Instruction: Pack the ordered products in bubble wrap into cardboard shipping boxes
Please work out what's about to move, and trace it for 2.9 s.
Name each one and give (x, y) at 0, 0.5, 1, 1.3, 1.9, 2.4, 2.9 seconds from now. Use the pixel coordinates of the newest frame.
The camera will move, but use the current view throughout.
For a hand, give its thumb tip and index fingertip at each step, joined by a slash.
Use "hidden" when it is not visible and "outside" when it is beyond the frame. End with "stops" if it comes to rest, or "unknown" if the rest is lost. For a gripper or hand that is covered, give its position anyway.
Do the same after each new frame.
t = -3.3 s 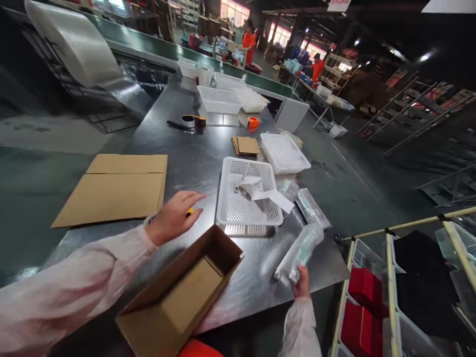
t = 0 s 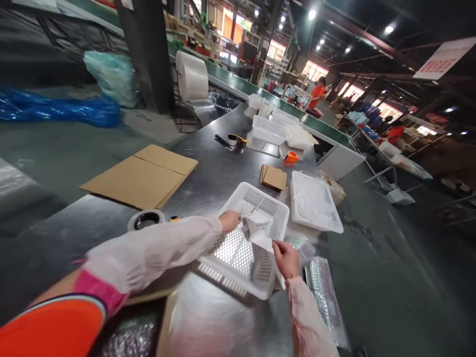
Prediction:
small white packaged product: hidden (242, 219) (220, 225) (236, 203) (176, 242) (145, 250) (159, 253)
clear bubble wrap pouch: hidden (315, 199) (312, 196) (290, 206) (161, 259) (126, 275) (142, 259)
white paper label strip: (260, 231) (270, 244) stops
right hand: (275, 243)/(270, 242) (314, 210)/(319, 205) (326, 182)/(321, 186) (296, 188)/(294, 191) (172, 258)/(186, 255) (143, 249)/(160, 245) (102, 305)/(99, 285)

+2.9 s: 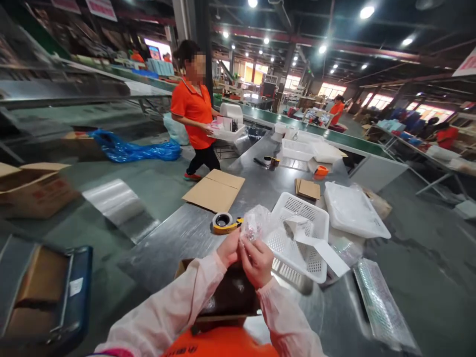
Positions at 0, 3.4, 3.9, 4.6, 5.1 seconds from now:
small white packaged product: (251, 231) hidden hidden (287, 248) (295, 255)
clear bubble wrap pouch: (256, 224) hidden hidden (287, 248) (296, 255)
clear bubble wrap pouch: hidden (352, 212) (336, 225) (298, 255) (298, 261)
right hand: (242, 245)/(237, 237) (358, 215)/(361, 218) unknown

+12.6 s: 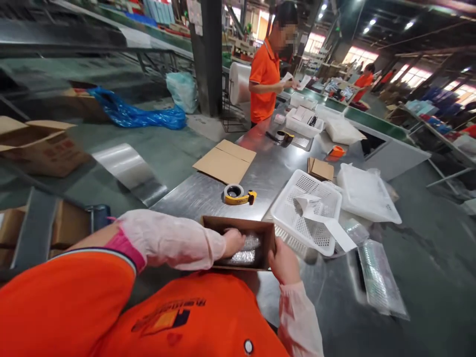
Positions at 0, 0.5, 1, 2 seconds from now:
brown cardboard shipping box: (239, 244) (235, 241) (233, 244) (220, 237)
left hand: (244, 241)/(244, 240) (228, 230)/(229, 231) unknown
right hand: (273, 248)/(272, 246) (268, 235)/(270, 241) (247, 272)/(252, 267) (206, 254)/(213, 231)

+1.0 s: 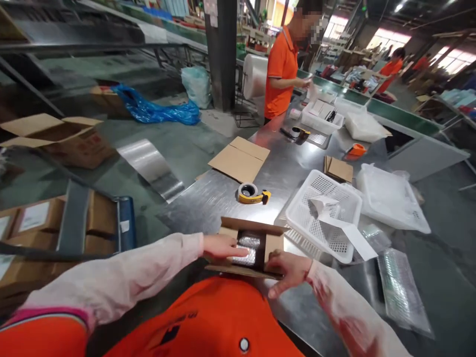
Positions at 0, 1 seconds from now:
brown cardboard shipping box: (249, 248) (236, 240)
right hand: (263, 278)/(267, 272) (223, 257)/(230, 234)

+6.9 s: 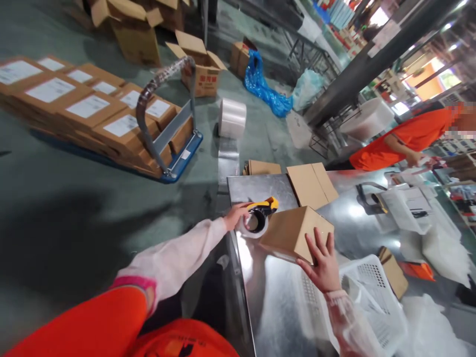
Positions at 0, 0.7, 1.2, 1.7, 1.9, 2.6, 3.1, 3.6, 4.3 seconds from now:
brown cardboard shipping box: (297, 236) (296, 238) (308, 246) (300, 261) (295, 259) (288, 256) (313, 283) (310, 322) (299, 304)
yellow tape dispenser with tape roll: (257, 218) (270, 217) (271, 229) (249, 268) (235, 292) (246, 305) (244, 253) (261, 210) (261, 210)
left hand: (248, 223)/(256, 210) (264, 215)/(272, 209) (264, 231)/(271, 226) unknown
right hand: (297, 256)/(304, 233) (296, 255)/(303, 225) (294, 263)/(315, 235) (289, 278)/(290, 234) (280, 259)/(295, 227) (279, 248)/(295, 226) (333, 301)/(350, 267) outside/(339, 343) (304, 339)/(328, 327)

